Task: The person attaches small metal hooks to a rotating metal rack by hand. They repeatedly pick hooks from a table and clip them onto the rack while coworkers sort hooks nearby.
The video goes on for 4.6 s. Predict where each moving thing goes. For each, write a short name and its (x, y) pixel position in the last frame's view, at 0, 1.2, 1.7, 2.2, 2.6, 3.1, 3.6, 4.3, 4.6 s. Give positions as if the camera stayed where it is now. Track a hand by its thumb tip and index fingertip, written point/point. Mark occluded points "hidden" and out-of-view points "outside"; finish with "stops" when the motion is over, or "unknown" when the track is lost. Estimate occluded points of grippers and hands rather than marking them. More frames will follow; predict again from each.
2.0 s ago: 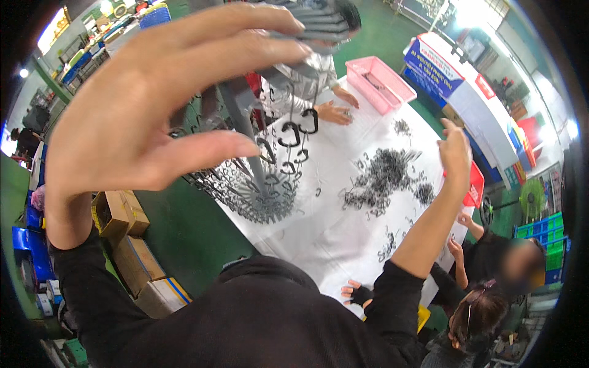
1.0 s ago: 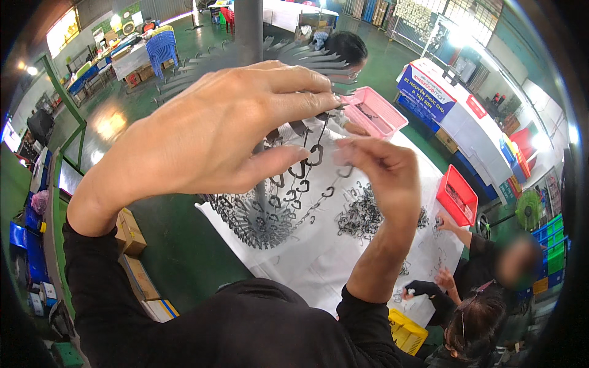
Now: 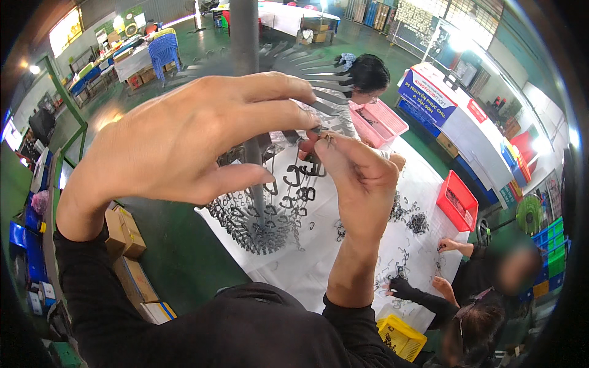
gray spoked metal rack: (252, 155) (225, 150) (237, 160) (252, 174) (220, 150) (232, 159) (252, 142) (250, 159) (251, 163)
bunch of black hook strands: (307, 189) (288, 167) (333, 203) (415, 193) hidden hidden hidden hidden hidden
bunch of black hook strands: hidden hidden hidden hidden (274, 184) (293, 186) (317, 188) (322, 196) (306, 184)
left hand: (254, 171)/(314, 116) (237, 148)/(286, 106) (243, 127)/(277, 91) (232, 133)/(267, 78) (233, 162)/(269, 114) (264, 160)/(307, 114) (269, 154)/(317, 104) (278, 156)/(321, 111) (272, 167)/(317, 111)
right hand: (319, 146)/(316, 134) (298, 124)/(296, 111) (376, 149)/(373, 143) (446, 155)/(447, 149) (332, 144)/(327, 128) (321, 133)/(313, 126) (322, 145)/(315, 133) (358, 146)/(349, 143) (330, 141)/(327, 127)

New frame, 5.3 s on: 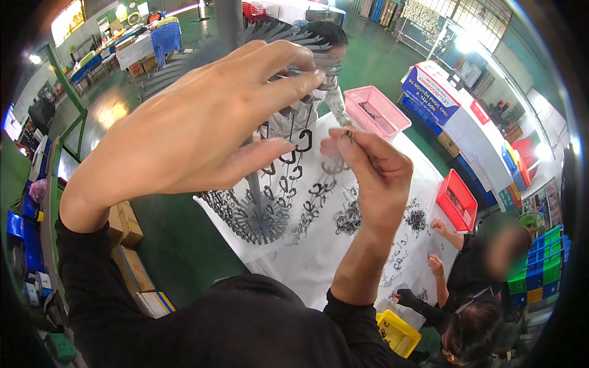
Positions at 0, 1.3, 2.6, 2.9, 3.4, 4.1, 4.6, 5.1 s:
gray spoked metal rack: (248, 143) (250, 142) (232, 127) (235, 130) (249, 132) (245, 141) stops
bunch of black hook strands: (322, 187) (314, 173) hidden hidden hidden hidden hidden hidden
bunch of black hook strands: hidden hidden (286, 166) (292, 160) (306, 167) (322, 179) (311, 160) (318, 180)
left hand: (269, 136)/(319, 76) (264, 147)/(321, 102) (246, 148)/(289, 94) (251, 144)/(302, 89) (278, 144)/(319, 89) (270, 132)/(314, 82) (273, 140)/(319, 92) (277, 135)/(318, 82)
right hand: (345, 140)/(338, 132) (337, 120)/(334, 108) (349, 144)/(344, 128) (315, 112)/(309, 104) (328, 123)/(322, 112) (353, 130)/(346, 122) (329, 111)/(325, 102) (342, 132)/(337, 127)

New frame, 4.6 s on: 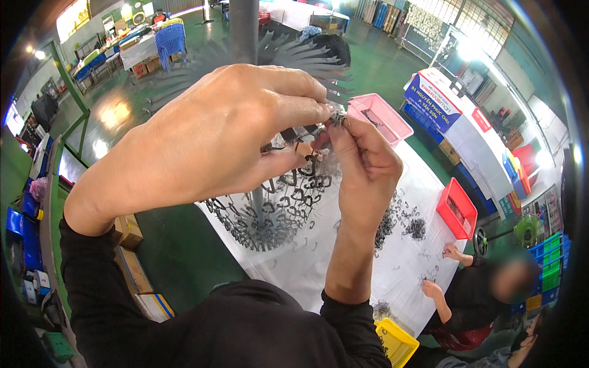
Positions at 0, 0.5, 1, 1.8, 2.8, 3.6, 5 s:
gray spoked metal rack: (255, 152) (254, 155) (260, 148) (263, 171) (240, 166) (229, 162) (299, 156)
bunch of black hook strands: (318, 179) (324, 198) (319, 183) (352, 209) hidden hidden hidden
left hand: (281, 157)/(328, 112) (285, 153)/(328, 101) (274, 163)/(327, 123) (260, 139)/(300, 100) (281, 146)/(316, 99) (260, 156)/(298, 102) (258, 156)/(300, 109)
right hand: (336, 128)/(332, 119) (348, 148)/(343, 143) (343, 141)/(338, 129) (415, 146)/(408, 143) (499, 170)/(503, 158) (500, 180)/(501, 169) (318, 143)/(313, 140)

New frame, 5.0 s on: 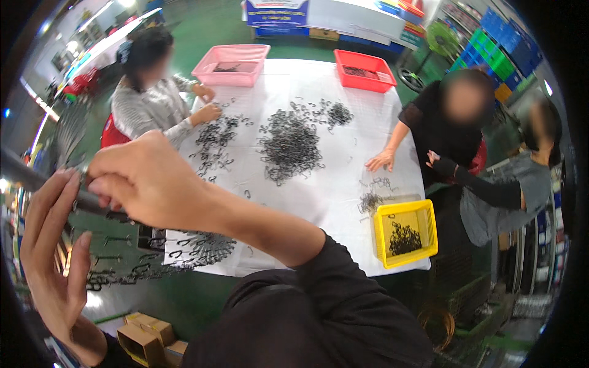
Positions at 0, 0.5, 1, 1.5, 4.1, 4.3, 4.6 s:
gray spoked metal rack: (101, 204) (74, 228) (71, 246) (81, 252) hidden (85, 241) (70, 251)
bunch of black hook strands: hidden (159, 204) (127, 214) (143, 213) (282, 102) hidden hidden
left hand: (79, 239)/(69, 180) (86, 217)/(67, 165) (91, 247)/(67, 186) (93, 248)/(74, 190) unknown
right hand: (101, 181)/(101, 181) (126, 167)/(123, 163) (104, 177)/(97, 171) (125, 157)/(118, 154) (271, 45)/(270, 39) (275, 87)/(272, 73) (112, 171)/(105, 158)

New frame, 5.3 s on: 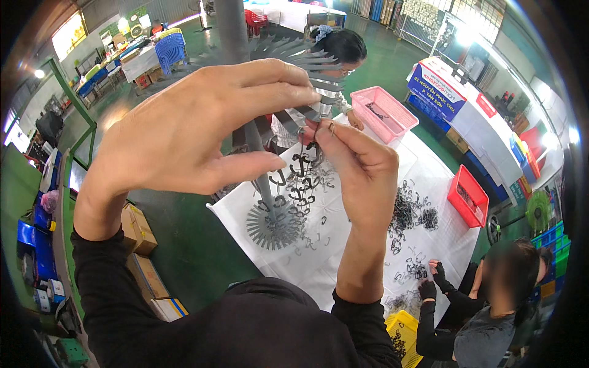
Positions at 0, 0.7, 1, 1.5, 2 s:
gray spoked metal rack: (253, 140) (261, 154) (262, 161) (253, 153) (249, 146)
bunch of black hook strands: (308, 179) (315, 193) (318, 201) (322, 204) (302, 167)
left hand: (270, 159)/(321, 99) (243, 156)/(325, 109) (242, 135)/(331, 123) (237, 118)/(327, 99) (246, 123)/(303, 101)
right hand: (322, 134)/(317, 120) (329, 143)/(326, 130) (335, 142)/(331, 131) (344, 153)/(338, 145) (316, 123)/(313, 111)

